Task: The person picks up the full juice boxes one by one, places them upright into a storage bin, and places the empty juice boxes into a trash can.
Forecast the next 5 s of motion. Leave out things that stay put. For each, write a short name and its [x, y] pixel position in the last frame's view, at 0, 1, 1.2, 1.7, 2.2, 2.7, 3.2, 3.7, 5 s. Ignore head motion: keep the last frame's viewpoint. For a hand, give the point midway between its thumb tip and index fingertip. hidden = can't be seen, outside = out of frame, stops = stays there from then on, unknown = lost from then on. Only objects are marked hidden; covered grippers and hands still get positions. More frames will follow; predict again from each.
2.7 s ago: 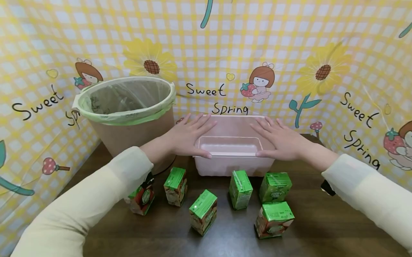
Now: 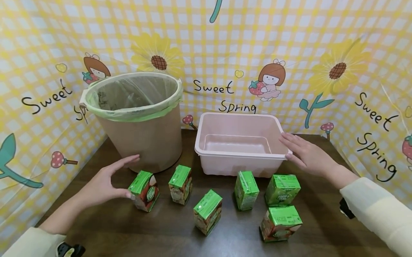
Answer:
red and green juice box: [144, 192] [144, 192] [144, 192] [144, 192] [145, 192] [145, 191] [143, 186] [140, 179] [190, 144]
left hand: [131, 174] [136, 180] [138, 180] [141, 181] [142, 183] [141, 182] [139, 177] [135, 170] [184, 131]

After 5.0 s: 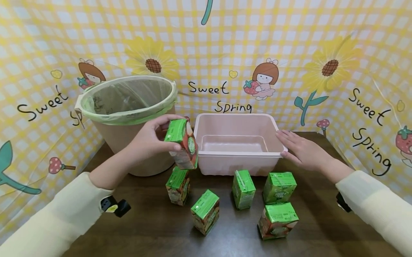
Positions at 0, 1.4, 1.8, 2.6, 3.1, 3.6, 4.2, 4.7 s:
red and green juice box: [182, 144] [240, 120] [250, 126] [258, 133] [261, 137] [262, 139] [264, 141] [264, 143]
left hand: [178, 132] [239, 111] [248, 117] [256, 123] [258, 132] [259, 138] [261, 141] [260, 143]

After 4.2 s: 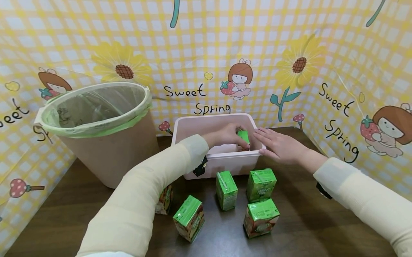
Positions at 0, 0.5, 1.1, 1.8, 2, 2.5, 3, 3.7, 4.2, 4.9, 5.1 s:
left hand: [241, 140] [239, 143] [239, 143] [234, 135] [230, 132] [222, 130] [207, 128] [179, 137] [157, 151] [147, 171] [150, 176]

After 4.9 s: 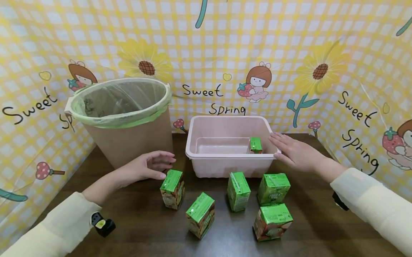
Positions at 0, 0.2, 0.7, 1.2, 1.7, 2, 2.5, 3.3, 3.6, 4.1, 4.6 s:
orange and green juice box: [173, 189] [173, 189] [173, 189] [173, 190] [173, 189] [173, 189] [173, 191] [170, 185] [170, 179] [177, 163] [190, 143]
left hand: [164, 165] [166, 170] [169, 178] [171, 180] [172, 182] [171, 182] [171, 183] [167, 174] [167, 167] [174, 151] [187, 130]

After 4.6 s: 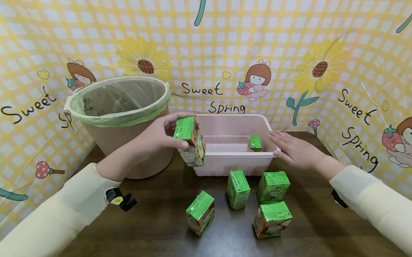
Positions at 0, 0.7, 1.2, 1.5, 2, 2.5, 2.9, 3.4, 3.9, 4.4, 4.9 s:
orange and green juice box: [190, 141] [215, 123] [227, 125] [233, 127] [238, 136] [239, 138] [240, 140] [240, 140] [241, 141] stops
left hand: [186, 129] [212, 111] [226, 114] [231, 117] [236, 127] [238, 133] [238, 135] [239, 137] [239, 140] [239, 142] [238, 143]

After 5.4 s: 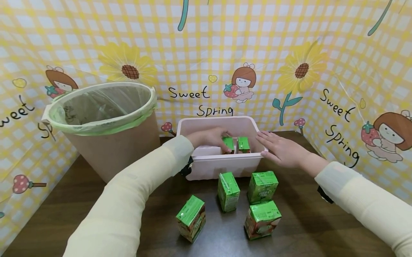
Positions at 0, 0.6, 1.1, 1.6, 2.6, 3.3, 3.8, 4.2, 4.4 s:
left hand: [225, 142] [220, 134] [212, 129] [203, 133] [186, 164] [182, 193] [184, 205] [187, 209] [188, 209]

